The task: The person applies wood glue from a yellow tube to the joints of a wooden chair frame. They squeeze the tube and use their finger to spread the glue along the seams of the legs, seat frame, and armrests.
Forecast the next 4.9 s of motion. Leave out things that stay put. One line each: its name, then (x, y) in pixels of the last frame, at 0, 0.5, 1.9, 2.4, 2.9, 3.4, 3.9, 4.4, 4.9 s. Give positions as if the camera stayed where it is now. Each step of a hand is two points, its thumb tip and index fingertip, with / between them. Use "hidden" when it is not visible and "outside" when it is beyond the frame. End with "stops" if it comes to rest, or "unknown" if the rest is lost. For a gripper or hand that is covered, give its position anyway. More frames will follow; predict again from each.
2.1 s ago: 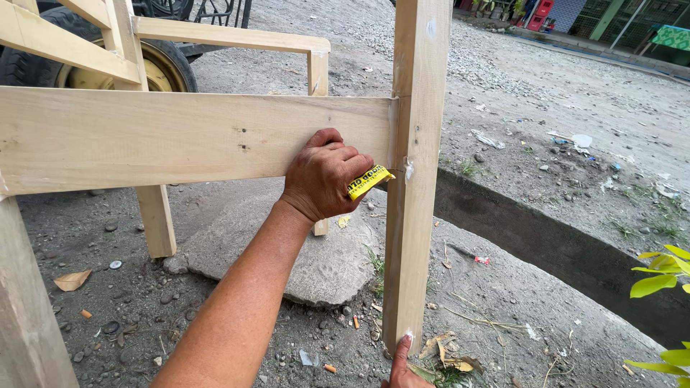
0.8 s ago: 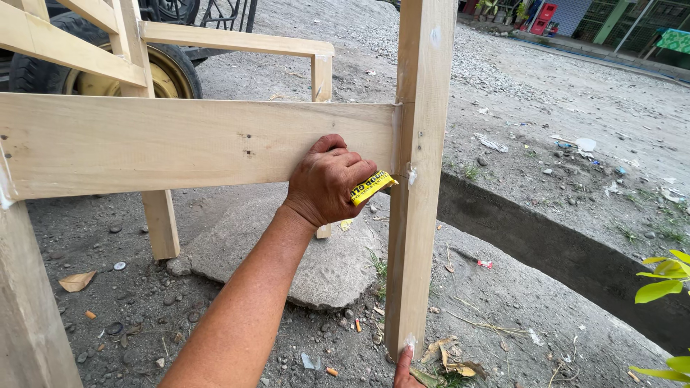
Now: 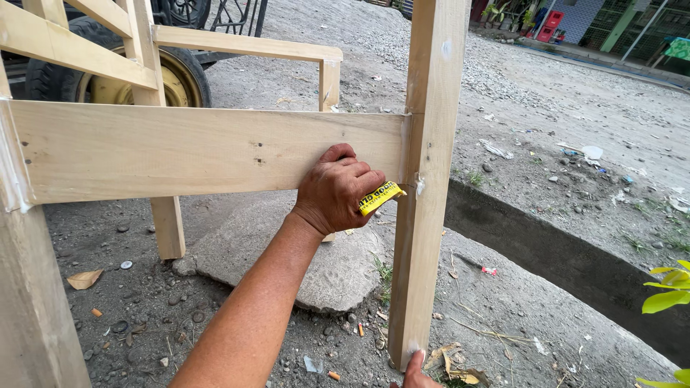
yellow wood glue tube: (378, 197) (379, 196) (358, 199) (359, 199) (359, 203) (359, 202) (359, 201) (358, 201) (353, 202)
right hand: (394, 380)/(406, 339) (391, 375)/(384, 329) (419, 241)/(409, 206) (418, 209)/(414, 175) (415, 218)/(407, 191) (438, 218)/(423, 185) (434, 228)/(423, 194) (440, 207)/(428, 171) (446, 176)/(439, 165)

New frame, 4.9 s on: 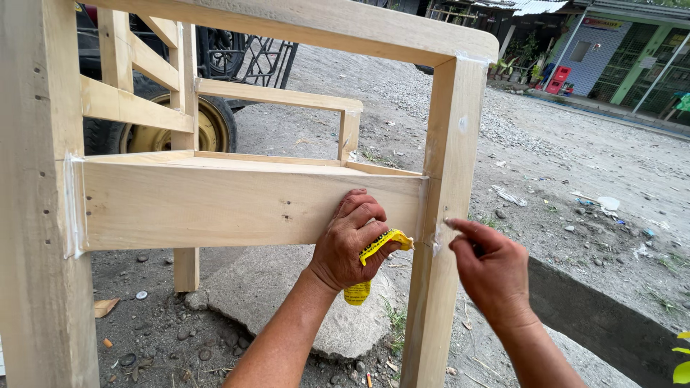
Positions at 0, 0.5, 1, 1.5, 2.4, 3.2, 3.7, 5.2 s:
yellow wood glue tube: (367, 259) (366, 253) (365, 254) (360, 248) (368, 248) (383, 73) (381, 132) outside
left hand: (405, 246)/(389, 231) (402, 239)/(384, 228) (402, 241)/(384, 229) (385, 224)/(372, 218) (382, 227)/(367, 219) (408, 32)/(392, 39) (391, 104)/(376, 108) outside
right hand: (456, 237)/(449, 225) (425, 212)/(432, 179) (419, 211)/(422, 185) (502, 135)/(500, 115) (374, 72)/outside (385, 82)/outside (374, 128)/(423, 48) outside

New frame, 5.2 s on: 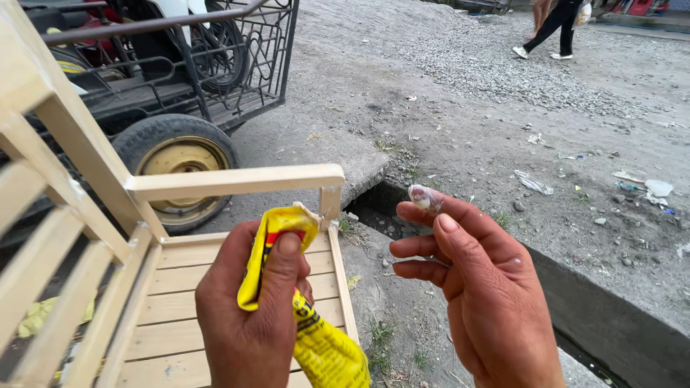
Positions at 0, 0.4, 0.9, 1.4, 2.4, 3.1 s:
yellow wood glue tube: (299, 306) outside outside outside (280, 34) (166, 40)
left hand: (290, 245)/(299, 243) outside outside outside (270, 26)/(256, 9) (128, 13)/(127, 27)
right hand: (452, 225)/(428, 202) outside outside outside outside outside

